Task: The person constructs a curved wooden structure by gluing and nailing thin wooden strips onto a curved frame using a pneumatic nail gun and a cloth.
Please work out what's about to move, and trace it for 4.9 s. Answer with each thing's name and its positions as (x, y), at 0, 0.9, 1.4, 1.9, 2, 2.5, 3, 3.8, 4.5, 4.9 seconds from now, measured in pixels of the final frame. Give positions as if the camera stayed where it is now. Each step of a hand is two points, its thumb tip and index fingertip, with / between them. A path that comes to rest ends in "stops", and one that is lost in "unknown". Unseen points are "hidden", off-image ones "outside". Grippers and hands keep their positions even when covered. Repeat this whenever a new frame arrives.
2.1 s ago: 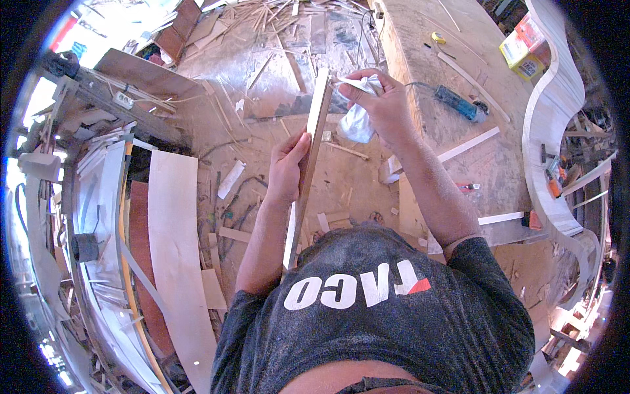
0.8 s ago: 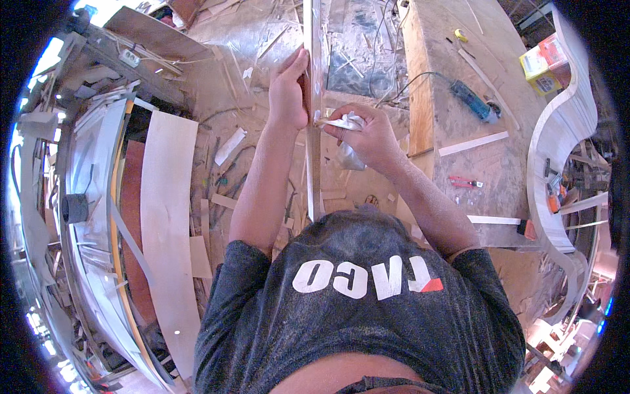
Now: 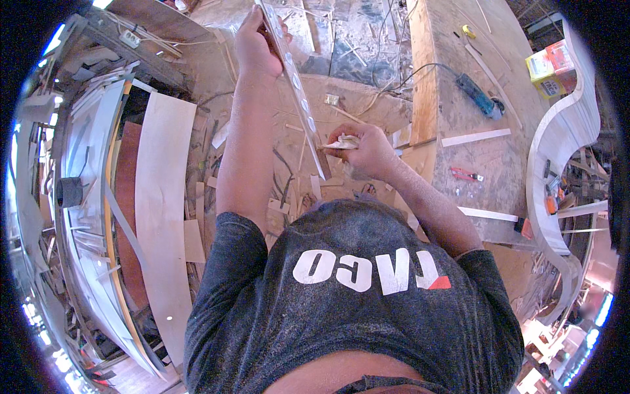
thin wooden strip: (292, 79) (258, 92) (270, 95) (286, 83) (294, 80) (387, 99) (468, 175) outside outside (482, 383)
white cloth with glue applicator: (345, 144) (390, 149) (375, 137) (442, 186) (449, 178) (471, 172) (471, 179) stops
left hand: (251, 11)/(269, 16) (195, 74)/(205, 70) (203, 79)/(211, 77) (249, 54)/(247, 55) (268, 47)/(266, 48) (378, 37)/(386, 37) (493, 134)/(502, 129) (446, 273)/(442, 272) (468, 285)/(467, 281) (497, 291)/(495, 290)
right hand: (328, 153)/(332, 145) (379, 135)/(383, 126) (363, 123)/(368, 113) (456, 165)/(456, 165) (468, 166)/(467, 167) (480, 159)/(477, 157) (471, 203)/(456, 196) outside outside (485, 384)/(483, 385)

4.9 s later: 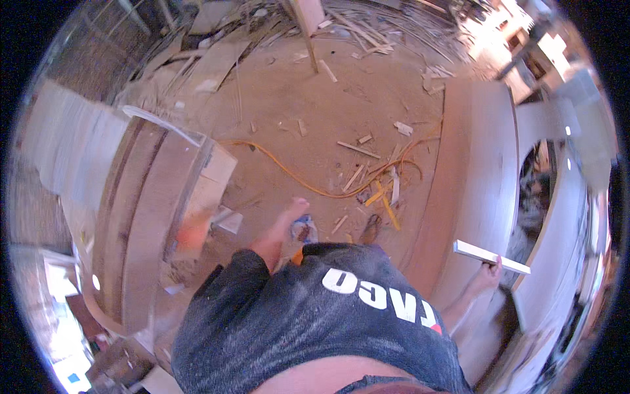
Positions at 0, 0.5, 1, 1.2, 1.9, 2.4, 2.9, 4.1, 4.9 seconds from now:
thin wooden strip: (492, 258) (479, 78) (375, 5) outside (127, 71) (119, 179) (139, 208) (132, 196) (147, 216)
left hand: (304, 206)/(304, 208) (301, 205)/(302, 207) (267, 118)/(266, 117) (253, 118)/(249, 115) (261, 143)/(268, 149) (182, 122)/(187, 134) (152, 124)/(163, 147) (151, 143)/(157, 158) (149, 108)/(158, 107)
right hand: (498, 255)/(500, 252) (473, 79)/(478, 87) outside outside (118, 70)/(116, 72) (101, 194)/(101, 201) (121, 228)/(120, 235) (123, 234)/(122, 240) (126, 238)/(124, 246)

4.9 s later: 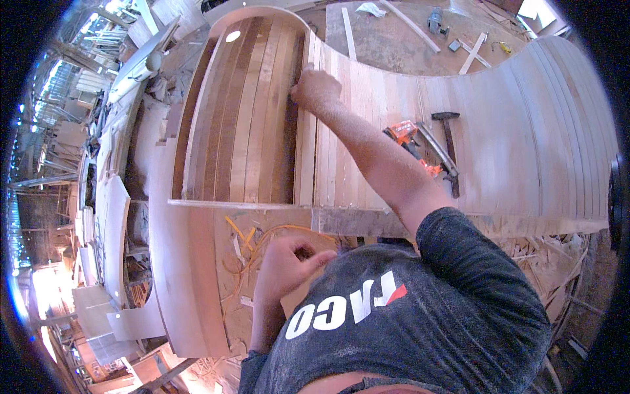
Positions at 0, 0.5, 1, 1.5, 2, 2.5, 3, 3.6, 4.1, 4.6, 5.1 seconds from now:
thin wooden strip: (301, 123) (304, 105) (301, 105) (301, 107) (302, 109) (300, 107) (301, 105) (297, 108) (303, 105) stops
orange pneumatic nail gun: (417, 147) (417, 147) (417, 147) (417, 147) (417, 147) (417, 147) (417, 147) (417, 147) (416, 136) (443, 110) (424, 14)
left hand: (329, 253)/(312, 256) (307, 128)/(287, 110) (307, 131)/(290, 112) (306, 132)/(290, 113) (305, 134)/(288, 121) (303, 146)/(284, 129) (304, 144)/(285, 129) stops
right hand: (302, 86)/(313, 76) (305, 67)/(318, 61) (298, 50)/(310, 53) (299, 51)/(308, 59) (307, 70)/(297, 64) (309, 86)/(298, 72) (310, 81)/(296, 68) (314, 69)/(304, 54) (411, 157)/(418, 143) (440, 147)/(435, 109) (411, 21)/(417, 20)

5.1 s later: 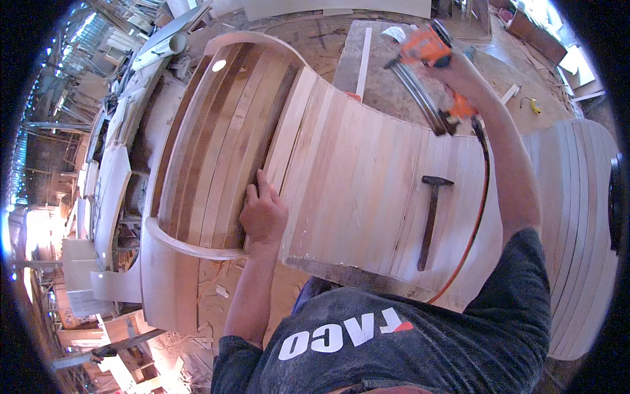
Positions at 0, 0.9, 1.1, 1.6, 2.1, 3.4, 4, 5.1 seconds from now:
thin wooden strip: (281, 146) (279, 145) (279, 145) (278, 144) (280, 144) (277, 156) (279, 164) (279, 178)
orange pneumatic nail gun: (431, 75) (343, 62) (341, 64) (340, 65) (340, 68) (341, 66) (306, 62) (292, 91)
left hand: (272, 187)/(261, 171) (268, 196)/(255, 182) (268, 196)/(255, 182) (267, 195)/(255, 182) (266, 198)/(253, 182) (273, 196)/(261, 173) (278, 189)/(266, 170) (278, 190)/(267, 169)
right hand: (425, 70)/(434, 69) (338, 63)/(351, 60) (336, 65)/(350, 62) (336, 64)/(349, 63) (337, 67)/(348, 66) (316, 67)/(332, 61) (294, 71)/(310, 60) (279, 101)/(292, 82)

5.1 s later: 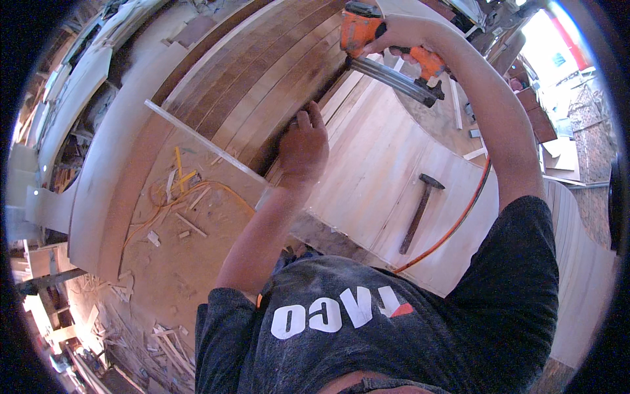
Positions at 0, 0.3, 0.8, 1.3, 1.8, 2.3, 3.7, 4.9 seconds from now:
orange pneumatic nail gun: (387, 52) (414, 88) (405, 181) (395, 198) stops
left hand: (313, 129)/(309, 105) (314, 123)/(308, 106) (282, 114)/(269, 109) (275, 156)/(266, 145) (273, 166)/(277, 148) (265, 163)/(277, 144) (279, 118)/(298, 120) (303, 154)/(295, 148)
right hand: (369, 52)/(383, 45) (398, 83)/(405, 78) (402, 191)/(416, 167) (388, 211)/(401, 188) (363, 212)/(375, 198) (312, 218)/(317, 209) (307, 143)/(297, 133) (368, 138)/(370, 126)

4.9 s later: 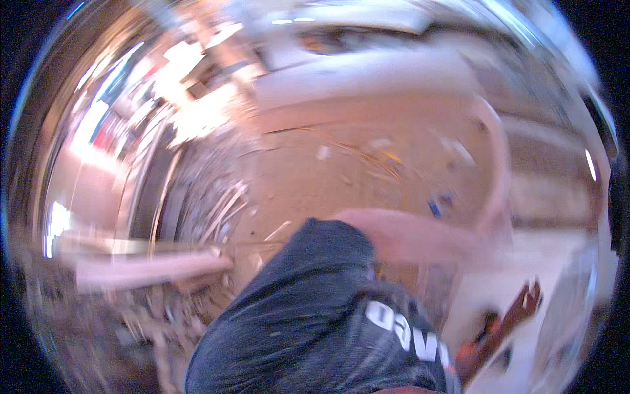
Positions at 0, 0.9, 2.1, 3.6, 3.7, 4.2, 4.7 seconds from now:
orange pneumatic nail gun: (484, 337) (487, 339) (432, 262) (434, 250) (434, 250) (435, 248) (433, 269)
left hand: (499, 245)/(497, 237) (483, 217)/(484, 212) (497, 228)/(508, 210) (501, 230)/(512, 216) (502, 229)/(513, 216) (501, 232)/(513, 213) (508, 232)/(511, 226)
right hand: (525, 283)/(533, 278) (476, 336)/(490, 338) (406, 268)/(432, 259) (409, 253)/(446, 242) (409, 252)/(447, 243) (412, 255)/(442, 245) (411, 277)/(443, 268)

